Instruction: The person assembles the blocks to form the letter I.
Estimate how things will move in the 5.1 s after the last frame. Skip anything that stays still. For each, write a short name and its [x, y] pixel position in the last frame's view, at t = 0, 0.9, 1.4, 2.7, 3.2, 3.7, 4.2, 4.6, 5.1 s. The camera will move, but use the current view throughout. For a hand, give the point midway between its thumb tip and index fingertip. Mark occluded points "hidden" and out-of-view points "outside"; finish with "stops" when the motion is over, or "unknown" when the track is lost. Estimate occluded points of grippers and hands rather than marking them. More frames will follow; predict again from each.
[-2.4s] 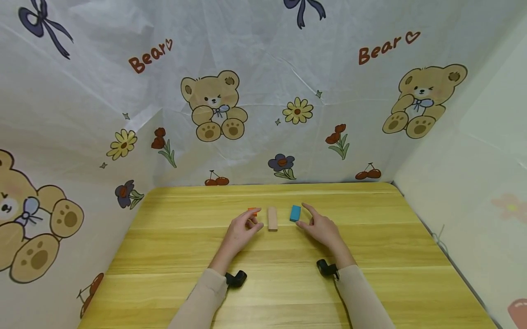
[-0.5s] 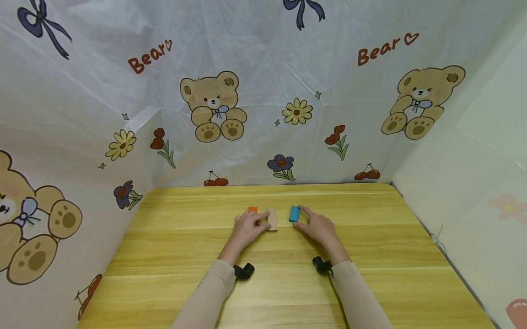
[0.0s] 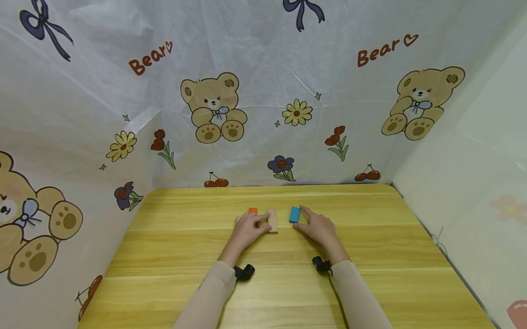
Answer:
blue rectangular block: [295, 215] [295, 215] [296, 215] [294, 216] [292, 217] [291, 217] [288, 219] [287, 222] [282, 225]
right hand: [301, 217] [301, 216] [302, 216] [301, 216] [298, 218] [296, 218] [295, 219] [293, 223] [289, 226]

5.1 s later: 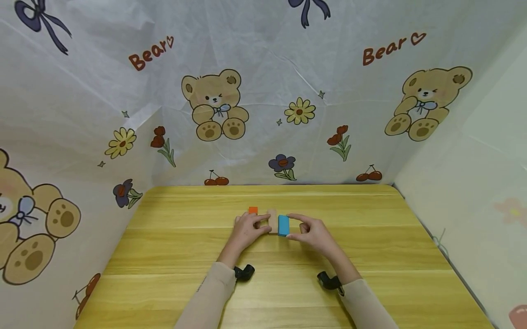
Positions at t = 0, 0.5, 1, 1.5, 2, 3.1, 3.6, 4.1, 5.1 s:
blue rectangular block: [283, 226] [280, 229] [278, 232] [276, 235] [276, 238] [275, 241] stops
right hand: [290, 226] [286, 230] [284, 233] [282, 235] [282, 238] [280, 243] stops

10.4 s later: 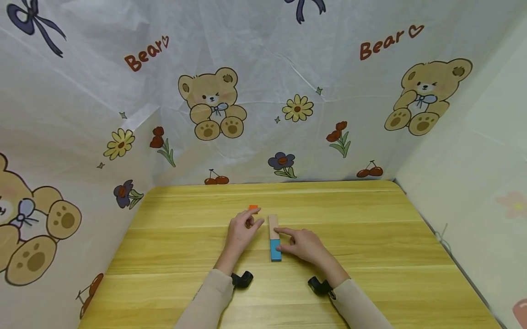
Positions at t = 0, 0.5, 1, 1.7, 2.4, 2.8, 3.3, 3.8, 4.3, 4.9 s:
left hand: [265, 215] [263, 213] [257, 210] [255, 210] [255, 210] [255, 209] [256, 209] [257, 208] stops

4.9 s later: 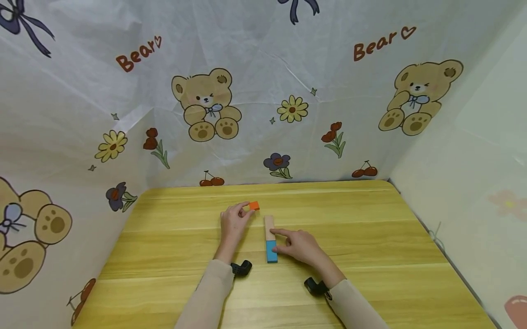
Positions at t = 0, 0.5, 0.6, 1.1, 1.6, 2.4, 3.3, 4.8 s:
small orange cube block: [254, 206] [256, 204] [257, 204] [259, 204] [263, 204] [266, 205] [268, 208] [267, 210]
left hand: [255, 206] [257, 205] [258, 205] [260, 205] [264, 205] [268, 206] stops

